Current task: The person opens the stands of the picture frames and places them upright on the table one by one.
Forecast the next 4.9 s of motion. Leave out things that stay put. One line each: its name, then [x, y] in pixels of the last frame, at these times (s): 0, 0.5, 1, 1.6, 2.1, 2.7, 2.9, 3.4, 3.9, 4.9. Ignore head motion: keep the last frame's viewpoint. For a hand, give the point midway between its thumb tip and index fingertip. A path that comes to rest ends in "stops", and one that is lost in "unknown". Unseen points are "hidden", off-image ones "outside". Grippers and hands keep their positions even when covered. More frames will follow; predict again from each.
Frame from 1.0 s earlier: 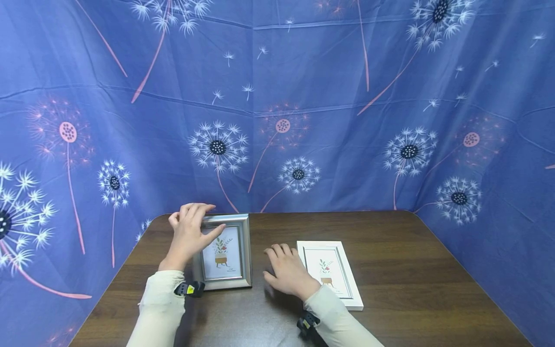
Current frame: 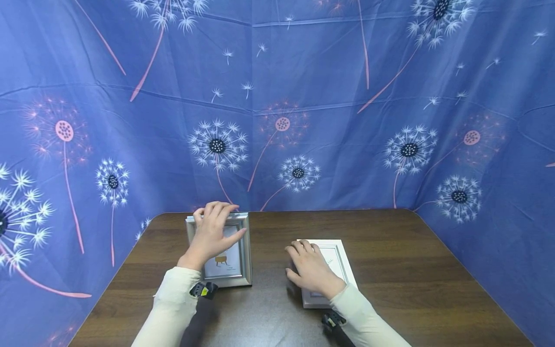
left hand: [246, 221] [258, 224] [271, 228] [288, 236] [303, 244] [311, 248] stops
right hand: [291, 261] [303, 261] [317, 259] [332, 256] [341, 254] [351, 256] [355, 257] [361, 258] [367, 258] [381, 261]

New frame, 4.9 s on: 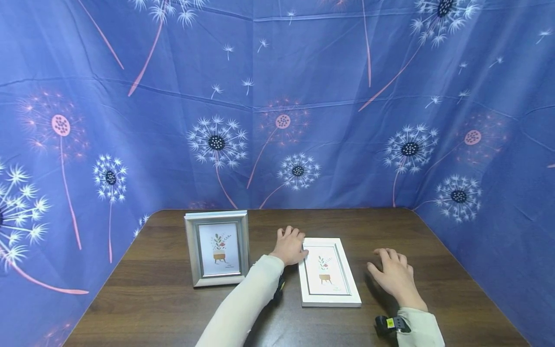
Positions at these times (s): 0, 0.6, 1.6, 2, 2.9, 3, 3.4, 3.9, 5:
left hand: [312, 244] [313, 245] [312, 247] [312, 244] [314, 240] [314, 240] [317, 236] [321, 234] [327, 236]

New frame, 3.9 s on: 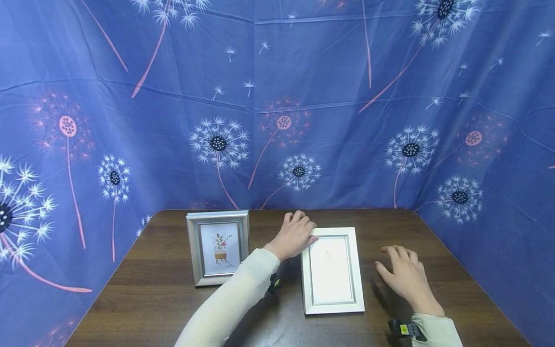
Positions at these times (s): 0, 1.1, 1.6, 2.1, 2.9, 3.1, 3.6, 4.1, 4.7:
white picture frame: [332, 270] [332, 269] [330, 265] [328, 262] [321, 257] [320, 256] [318, 256] [316, 257] [313, 261]
left hand: [322, 234] [327, 236] [329, 234] [329, 232] [324, 237] [321, 239] [315, 242] [308, 243] [301, 244]
right hand: [388, 259] [389, 259] [391, 259] [392, 259] [387, 261] [384, 261] [379, 260] [373, 258] [367, 257]

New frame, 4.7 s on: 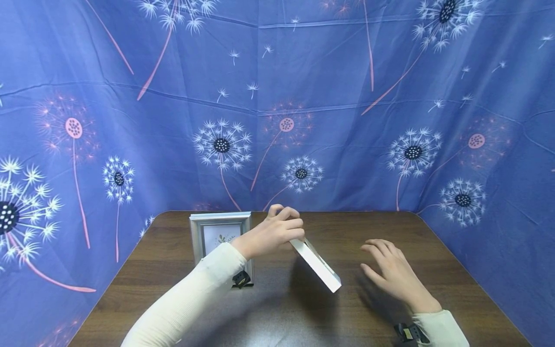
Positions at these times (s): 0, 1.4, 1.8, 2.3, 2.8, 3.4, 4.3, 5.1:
right hand: [370, 259] [351, 257] [343, 257] [336, 254] [332, 253] [331, 254] [337, 252] [341, 249]

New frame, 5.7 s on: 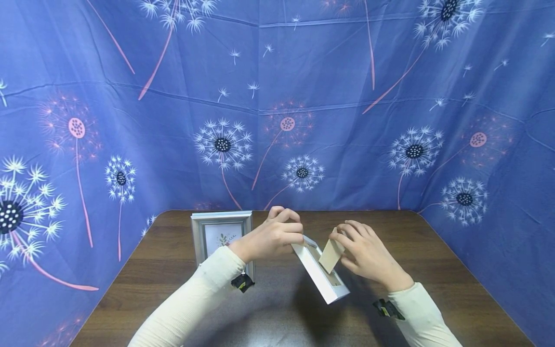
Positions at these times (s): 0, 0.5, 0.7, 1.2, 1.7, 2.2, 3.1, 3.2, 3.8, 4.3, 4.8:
white picture frame: [320, 267] [321, 268] [321, 268] [321, 267] [319, 266] [320, 262] [319, 256] [318, 255] [314, 251] [310, 247] [308, 246]
left hand: [305, 246] [307, 246] [307, 246] [307, 245] [308, 245] [308, 242] [311, 237] [312, 237] [310, 232] [309, 224] [307, 221]
right hand: [344, 247] [344, 246] [343, 246] [344, 245] [353, 243] [363, 241] [379, 244] [381, 245] [383, 251] [380, 255] [376, 257]

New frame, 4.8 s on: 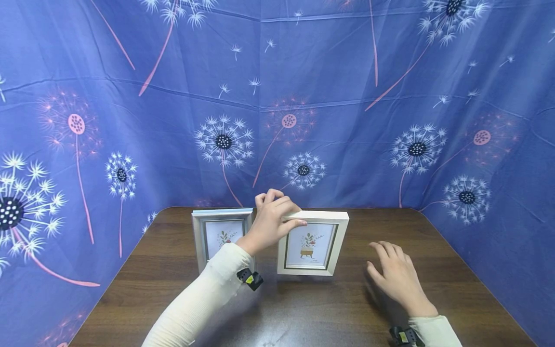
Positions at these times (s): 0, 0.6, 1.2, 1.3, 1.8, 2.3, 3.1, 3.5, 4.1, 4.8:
right hand: [377, 256] [360, 261] [345, 263] [344, 263] [343, 263] [340, 264] [340, 265] stops

